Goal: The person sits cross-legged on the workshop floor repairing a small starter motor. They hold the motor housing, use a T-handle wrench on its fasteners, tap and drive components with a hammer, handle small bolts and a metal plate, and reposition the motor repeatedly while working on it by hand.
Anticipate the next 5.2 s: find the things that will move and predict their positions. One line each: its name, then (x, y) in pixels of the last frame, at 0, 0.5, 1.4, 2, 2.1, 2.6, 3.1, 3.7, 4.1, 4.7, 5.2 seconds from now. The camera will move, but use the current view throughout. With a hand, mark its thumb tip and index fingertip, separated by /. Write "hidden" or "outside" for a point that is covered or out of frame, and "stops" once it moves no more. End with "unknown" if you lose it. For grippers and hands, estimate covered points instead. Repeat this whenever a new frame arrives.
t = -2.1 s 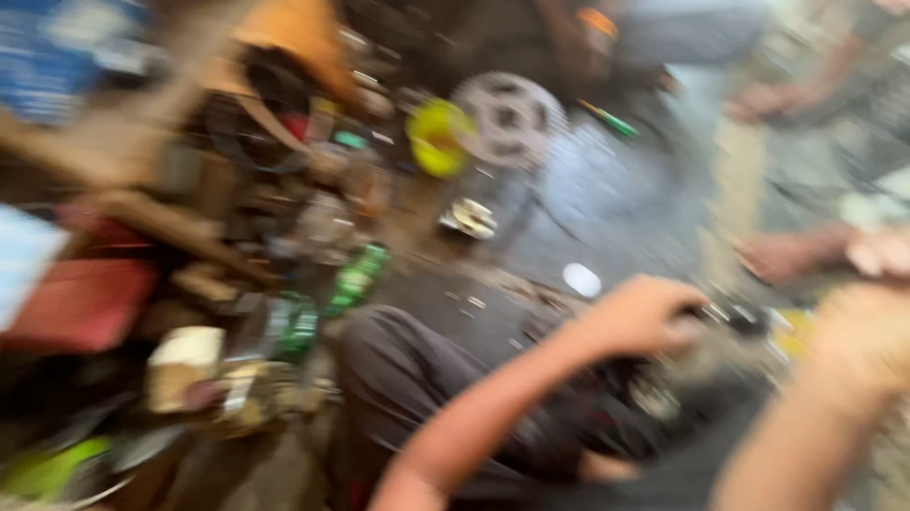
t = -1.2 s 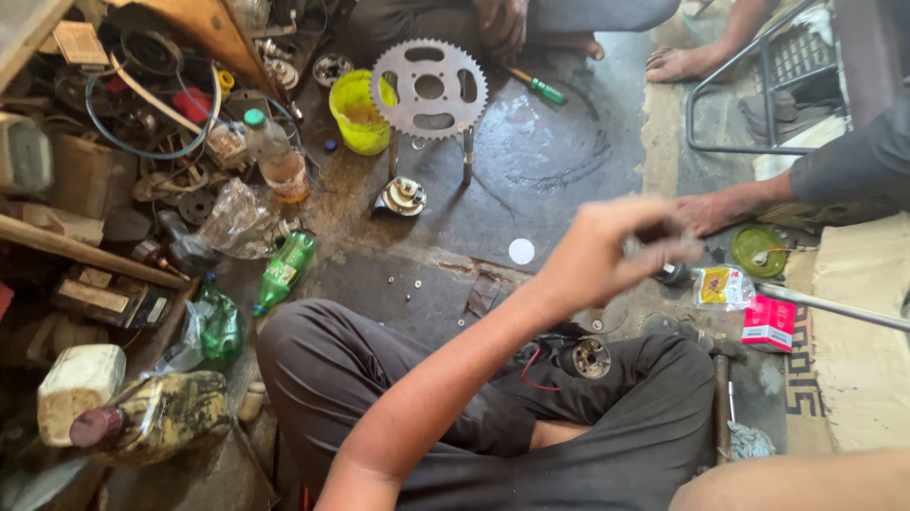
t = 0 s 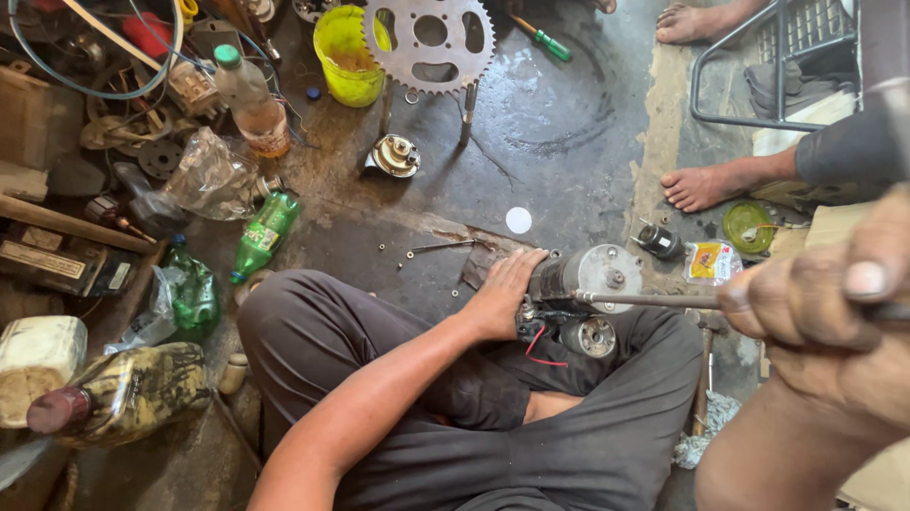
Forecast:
T-handle socket wrench: (725, 302) (738, 339) (771, 294) (786, 271) (779, 282) (760, 286) (768, 275) (787, 299) (787, 249) (812, 265) (829, 276)
starter motor with red wire: (579, 291) (579, 292) (578, 291) (578, 289) (579, 289) (582, 291) (583, 292) (616, 304) (616, 304) (611, 293) (605, 290)
left hand: (536, 325)/(544, 250) (546, 319)/(543, 251) (548, 318)/(546, 250) (546, 319)/(549, 248) (544, 318)/(549, 249) (543, 322)/(554, 253) (540, 319)/(554, 253) (551, 266)/(561, 232) (652, 300)/(683, 277) (572, 292)/(587, 269) (567, 293)/(575, 279)
right hand: outside/(868, 305) (895, 377)/(791, 348) (844, 261)/(844, 294) (868, 285)/(864, 229) (896, 306)/(864, 252) outside/(847, 159) outside/(808, 258) outside/(817, 339) (897, 209)/(760, 231) outside/(820, 275) outside/(804, 308)

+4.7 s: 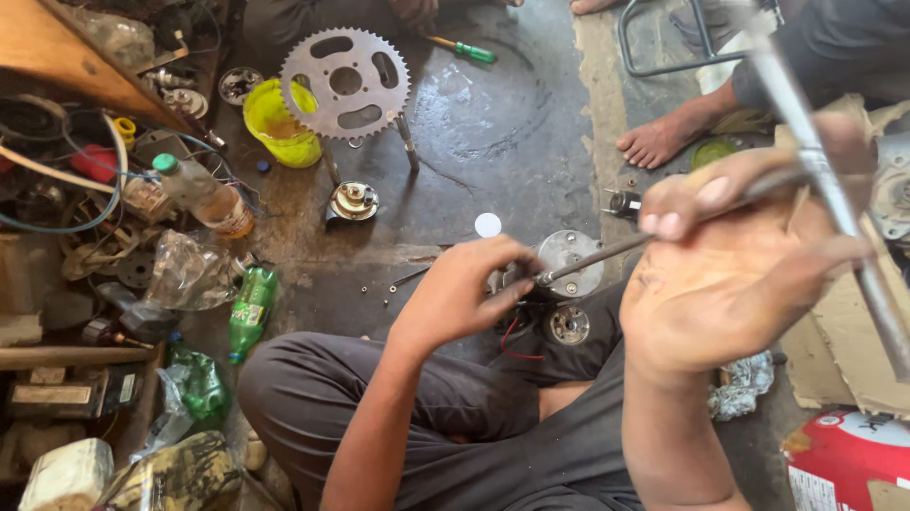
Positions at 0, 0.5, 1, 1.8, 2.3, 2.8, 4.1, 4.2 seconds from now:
T-handle socket wrench: (711, 210) (730, 216) (738, 221) (723, 218) (741, 233) (711, 229) (724, 206) (736, 243)
right hand: (828, 198)/(720, 218) (843, 238)/(717, 252) (866, 247)/(781, 171) (827, 163)/(721, 197) (817, 152)/(739, 228) (794, 179)/(723, 216) (860, 199)/(764, 182) (799, 141)/(715, 155)

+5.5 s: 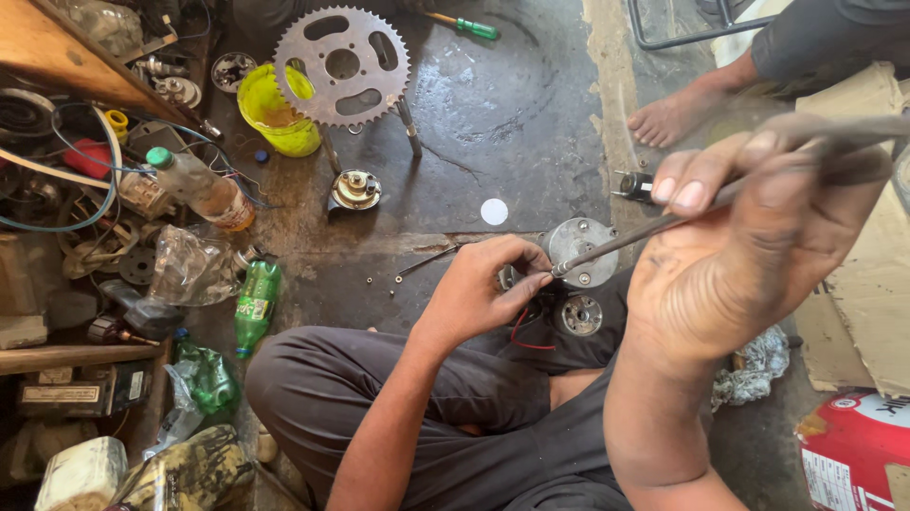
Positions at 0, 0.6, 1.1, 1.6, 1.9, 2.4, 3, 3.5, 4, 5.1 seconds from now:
T-handle socket wrench: (725, 196) (748, 174) (718, 210) (730, 208) (759, 220) outside (594, 432) stops
long thin bolt: hidden hidden hidden hidden (564, 272) (612, 266) (604, 298) (637, 315) (605, 307) (617, 335)
left hand: (547, 283)/(539, 265) (547, 278)/(538, 263) (548, 277)/(540, 262) (554, 272)/(547, 257) (564, 270)/(559, 254) (588, 264)/(576, 242) (536, 251)/(545, 229) (569, 284)/(582, 270) (551, 286)/(557, 283) (560, 320)/(564, 309)
right hand: (799, 183)/(826, 131) (825, 195)/(797, 136) (801, 192)/(759, 151) (868, 184)/(825, 132) (902, 198)/(854, 145) outside (587, 432)/(581, 413) (627, 331)/(594, 357) (610, 337)/(583, 351) (627, 331)/(611, 363)

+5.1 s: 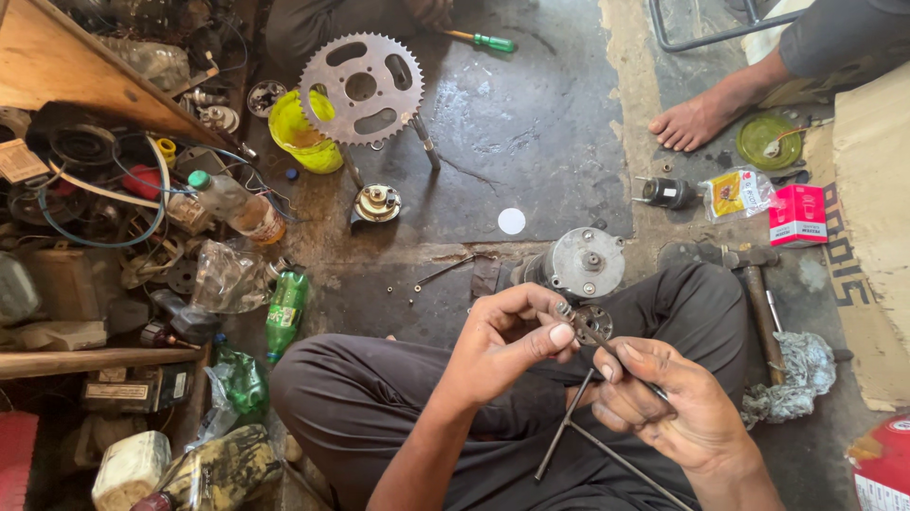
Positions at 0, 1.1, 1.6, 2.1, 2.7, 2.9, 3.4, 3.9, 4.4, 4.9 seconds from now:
T-handle socket wrench: (604, 449) (604, 449) (604, 449) (604, 449) (604, 449) (604, 449) (604, 449) (598, 445) (803, 346) (630, 262)
long thin bolt: (609, 348) (606, 356) (607, 371) (593, 378) (358, 265) (400, 281) (410, 281) stops
left hand: (562, 331)/(568, 320) (573, 366)/(575, 344) (600, 376)/(593, 367) (579, 399)/(577, 394) (326, 282)/(313, 280) (388, 266)/(377, 258) (425, 241)/(401, 215) (628, 287)/(566, 218) (598, 310)/(587, 219) (594, 311)/(580, 227)
right hand: (634, 343)/(618, 375) (632, 368)/(627, 345) (617, 392)/(621, 368) (631, 401)/(621, 390) (703, 403)/(695, 358) (690, 388)/(686, 346) (670, 479)/(669, 457) (616, 469)/(622, 445) (806, 374)/(746, 356) (600, 247)/(590, 245)

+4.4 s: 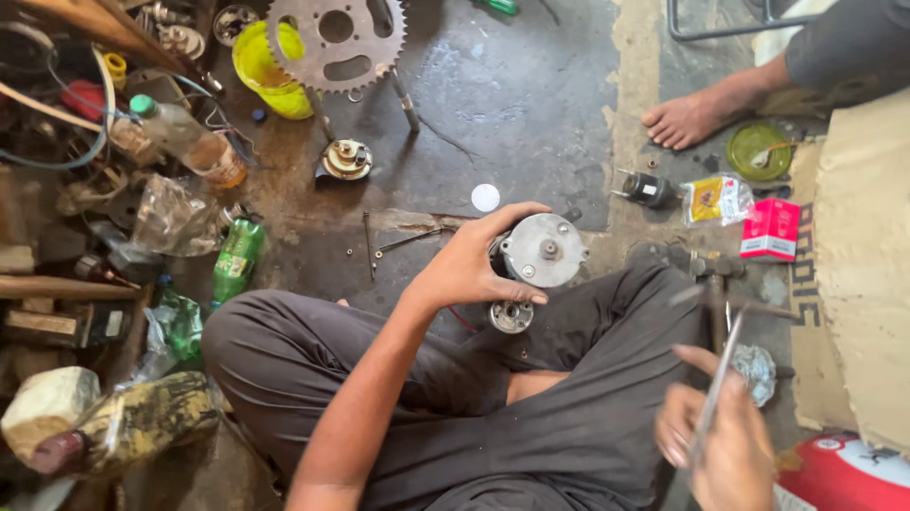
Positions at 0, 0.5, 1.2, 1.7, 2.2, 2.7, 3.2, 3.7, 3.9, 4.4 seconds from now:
T-handle socket wrench: (721, 372) (583, 260) (575, 207) stops
flat metal plate with holes: hidden hidden hidden hidden hidden hidden hidden hidden (618, 230) (588, 256)
left hand: (542, 304)/(546, 209) (539, 304)/(539, 216) (552, 307)/(553, 243) (550, 298)/(551, 236) (541, 305)/(554, 240) (541, 288)/(547, 232) (548, 268)/(546, 238) (560, 285)/(559, 232) (563, 280)/(565, 220) (569, 277)/(571, 236)
right hand: (736, 392)/(684, 367) (567, 238)/(557, 234) (589, 296)/(586, 285) (562, 276)/(575, 255) (630, 229)/(636, 218) (554, 225)/(570, 200) (559, 229)/(563, 221) (578, 226)/(593, 217) (628, 221)/(632, 210) (602, 251)/(617, 240)

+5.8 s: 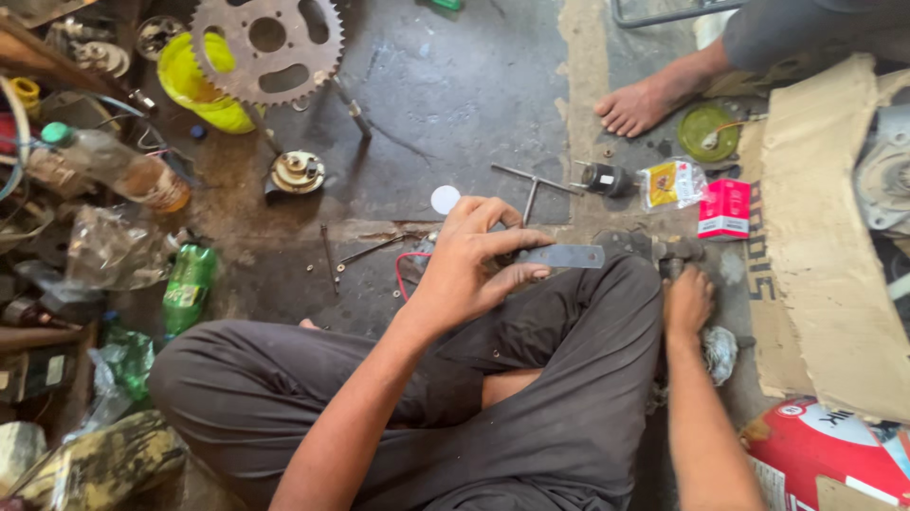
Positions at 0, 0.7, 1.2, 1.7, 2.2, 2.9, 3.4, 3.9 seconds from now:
flat metal plate with holes: (562, 255) (562, 256) (558, 260) (557, 265) (553, 264) (556, 272) (557, 279) (562, 278)
wooden-handled hammer: (677, 270) (650, 319) (643, 317) (642, 337) (622, 336) (619, 340) (636, 358) (620, 364)
left hand: (546, 278)/(547, 238) (543, 275)/(543, 238) (542, 282)/(545, 244) (540, 284)/(543, 245) (536, 283)/(540, 245) (536, 291)/(544, 255) (539, 299)/(549, 260) (538, 297)/(540, 254)
right hand: (662, 270)/(686, 259) (657, 305)/(629, 305) (650, 299)/(623, 304) (686, 314)/(645, 316) (637, 320)/(608, 325) (623, 321)/(605, 327) (656, 335)/(628, 343) (654, 350)/(610, 341)

